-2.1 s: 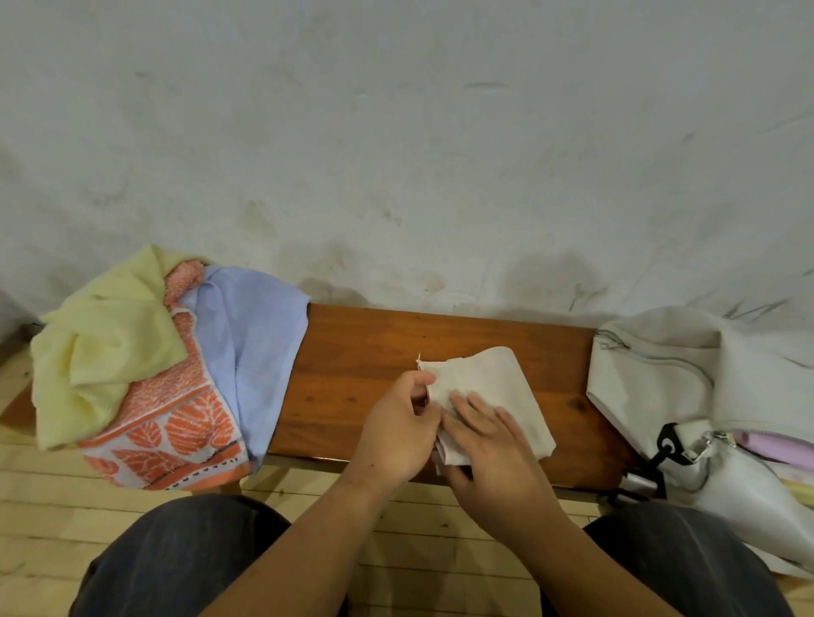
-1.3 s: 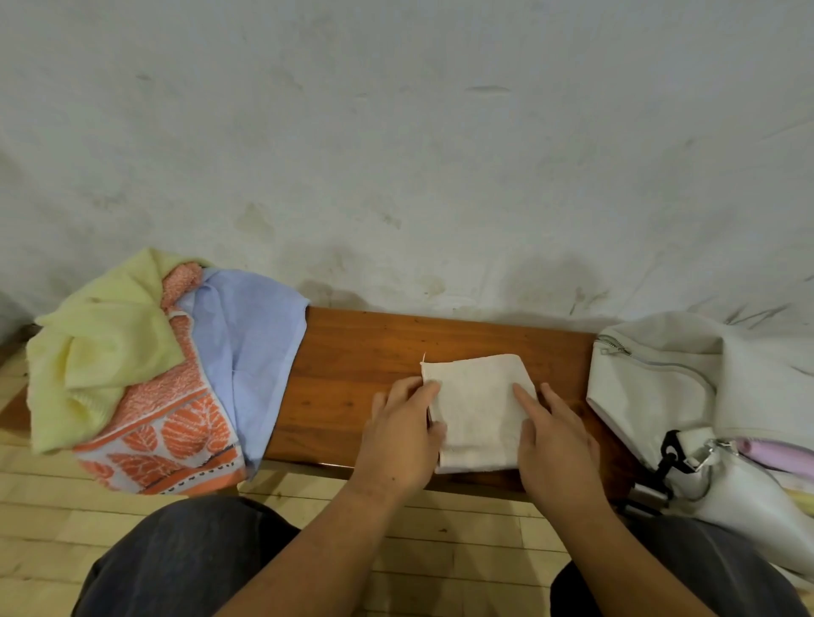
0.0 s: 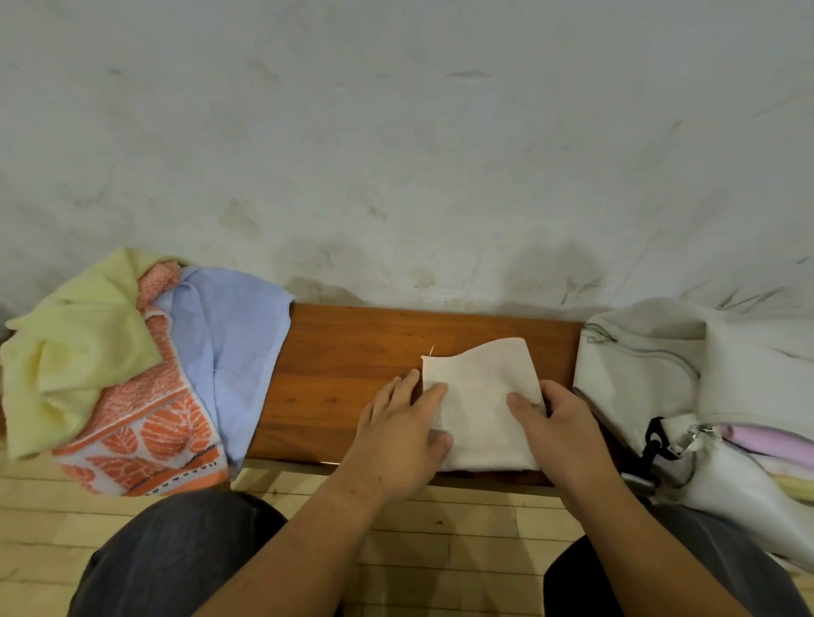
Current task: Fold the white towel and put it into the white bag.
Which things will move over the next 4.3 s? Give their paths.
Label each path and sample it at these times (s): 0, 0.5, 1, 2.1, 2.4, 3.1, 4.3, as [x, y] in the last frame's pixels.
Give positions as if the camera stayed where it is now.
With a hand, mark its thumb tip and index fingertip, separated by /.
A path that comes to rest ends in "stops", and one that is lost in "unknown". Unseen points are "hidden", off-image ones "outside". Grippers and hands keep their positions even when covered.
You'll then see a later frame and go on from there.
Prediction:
white towel: [485, 407] [677, 445] outside outside outside [790, 406] [810, 407]
white zippered bag: [719, 413] [719, 413] [719, 413] outside outside outside outside
left hand: [452, 424]/[448, 375] [542, 388]/[529, 346] outside outside outside outside outside
right hand: [511, 388]/[510, 389] [712, 427]/[711, 417] outside outside outside [780, 332]/[754, 322] [803, 421]/[763, 373]

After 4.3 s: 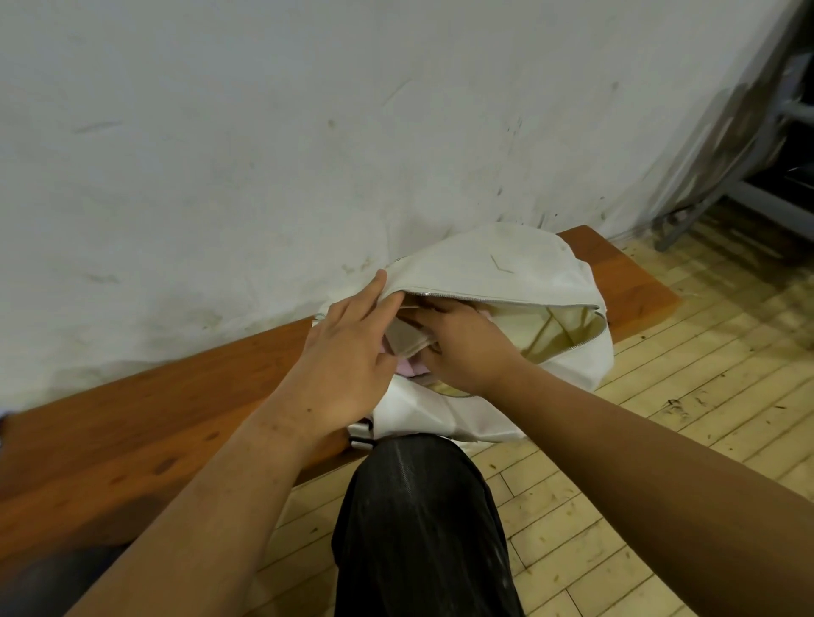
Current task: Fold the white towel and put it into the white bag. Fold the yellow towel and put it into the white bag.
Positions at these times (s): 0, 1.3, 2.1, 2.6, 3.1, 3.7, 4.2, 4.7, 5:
white towel: [407, 336] [438, 325] [417, 335] [407, 350] [390, 364] [417, 366] stops
white zippered bag: [483, 324] [470, 329] [470, 329] [467, 327] [455, 325] [147, 441] stops
left hand: [389, 347]/[401, 279] [441, 338]/[407, 324] [406, 349]/[390, 329] [394, 361]/[399, 315] [382, 380]/[395, 328] [213, 490]/[236, 458] outside outside outside
right hand: [415, 345]/[400, 316] [434, 286]/[417, 289] [431, 324]/[428, 342] [402, 317]/[407, 318] [407, 339]/[404, 346] [216, 445]/[195, 466] [171, 487]/[160, 504] [169, 485]/[162, 500] [162, 486]/[156, 501]

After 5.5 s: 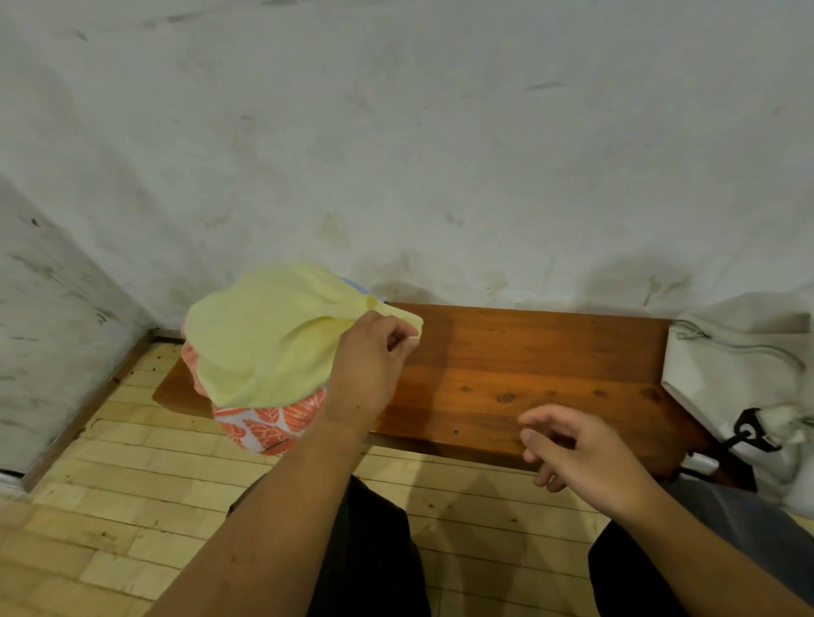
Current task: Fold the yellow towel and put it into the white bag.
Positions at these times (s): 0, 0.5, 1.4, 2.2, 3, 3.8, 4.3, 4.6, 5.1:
yellow towel: [280, 333] [309, 343] [486, 399] [493, 383] [476, 395] [513, 377] [516, 371] [514, 388] [519, 427]
orange patterned towel: [267, 422] [267, 422] [264, 354] [275, 358] stops
left hand: [413, 338]/[413, 337] [465, 363]/[467, 359] [391, 362]/[372, 330] [521, 406]/[524, 416] [542, 501]/[559, 477] [406, 403]/[411, 392] [386, 371]/[393, 365] [400, 382]/[406, 366] [424, 424]/[406, 443]
right hand: [524, 431]/[516, 419] [444, 397]/[418, 341] [588, 398]/[567, 397] [588, 447]/[580, 390] [525, 494]/[536, 487] [672, 428]/[696, 441] [677, 435]/[720, 458] [642, 449]/[656, 465] [662, 458]/[652, 488]

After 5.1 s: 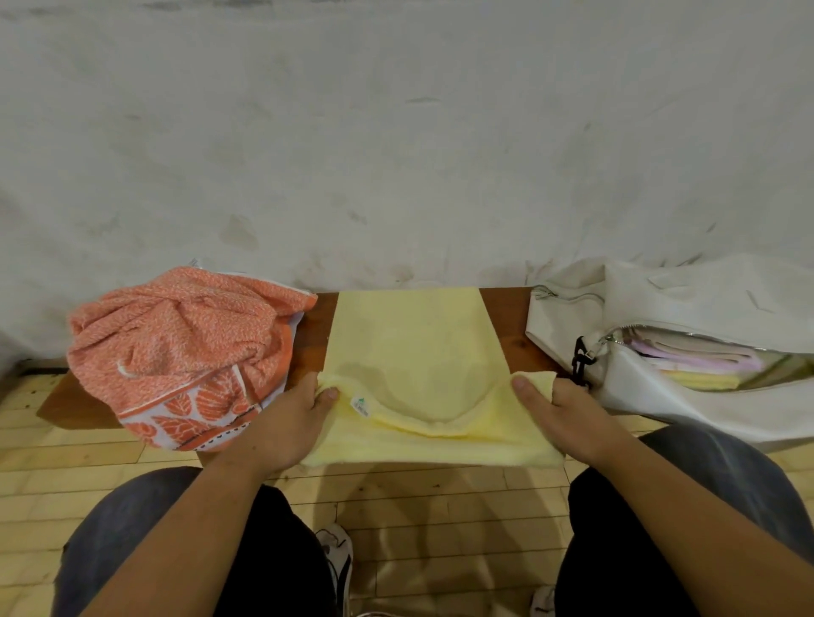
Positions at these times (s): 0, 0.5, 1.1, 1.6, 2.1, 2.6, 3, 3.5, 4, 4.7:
yellow towel: [420, 382] [422, 366] [414, 367] [404, 366] [411, 366] [400, 365] [394, 368] [400, 365] [418, 363] [415, 366]
left hand: [335, 384]/[321, 404] [353, 373]/[342, 391] [361, 383]/[352, 383] [361, 388]/[343, 363] [356, 387]/[339, 366] [355, 397]/[347, 378] [355, 399]/[346, 386] [358, 394]/[342, 376] [341, 401]/[347, 381] [336, 361]/[332, 382]
right hand: [514, 376]/[516, 406] [509, 372]/[504, 390] [489, 376]/[491, 375] [465, 351]/[445, 356] [509, 342]/[493, 348] [485, 348]/[463, 352] [457, 361]/[433, 372] [455, 370]/[438, 362] [516, 334]/[526, 349] [512, 344]/[517, 338]

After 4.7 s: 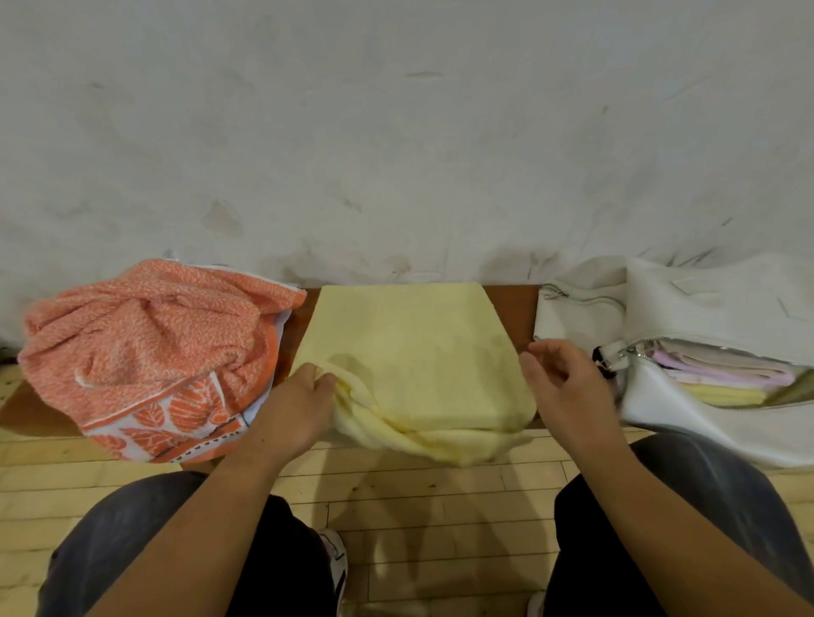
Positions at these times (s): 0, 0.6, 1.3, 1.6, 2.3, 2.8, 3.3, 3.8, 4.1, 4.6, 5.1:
yellow towel: [413, 375] [418, 370] [411, 392] [408, 301] [425, 225] [422, 385] [435, 448] [433, 374] [431, 381] [430, 369] [430, 365]
left hand: [325, 370]/[321, 393] [350, 324]/[342, 313] [351, 462]/[339, 404] [269, 238]/[272, 242] [253, 198]/[272, 174] [321, 417]/[338, 418] [312, 470]/[304, 479] [344, 368]/[358, 373] [335, 387]/[354, 404] [331, 323]/[339, 326] [342, 310]/[342, 320]
right hand: [522, 355]/[527, 347] [387, 452]/[402, 430] [574, 416]/[563, 433] [561, 215]/[537, 198] [635, 156]/[594, 136] [535, 372]/[505, 379] [521, 482]/[513, 507] [530, 350]/[503, 356] [530, 392]/[526, 419] [514, 314]/[505, 318] [512, 327]/[523, 340]

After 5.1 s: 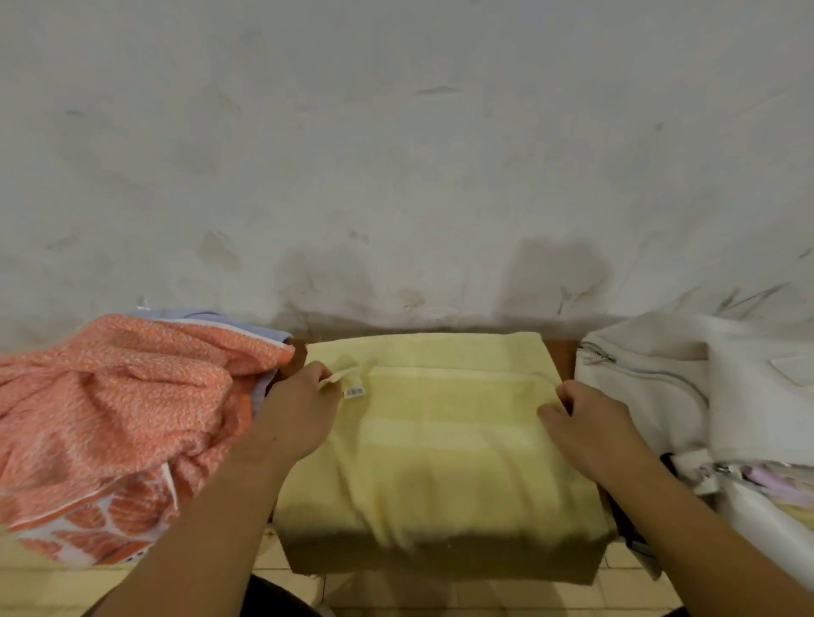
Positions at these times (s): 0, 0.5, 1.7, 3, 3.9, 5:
yellow towel: [439, 452] [444, 452] [437, 443] [441, 442] [438, 438] [425, 463]
left hand: [332, 375]/[332, 388] [310, 361]/[304, 382] [314, 360]/[310, 345] [326, 357]/[314, 358] [307, 343]/[299, 345] [235, 356]/[252, 340]
right hand: [545, 405]/[559, 422] [550, 347]/[543, 350] [525, 345]/[534, 330] [534, 346]/[523, 336] [537, 338]/[544, 339] [594, 324]/[589, 328]

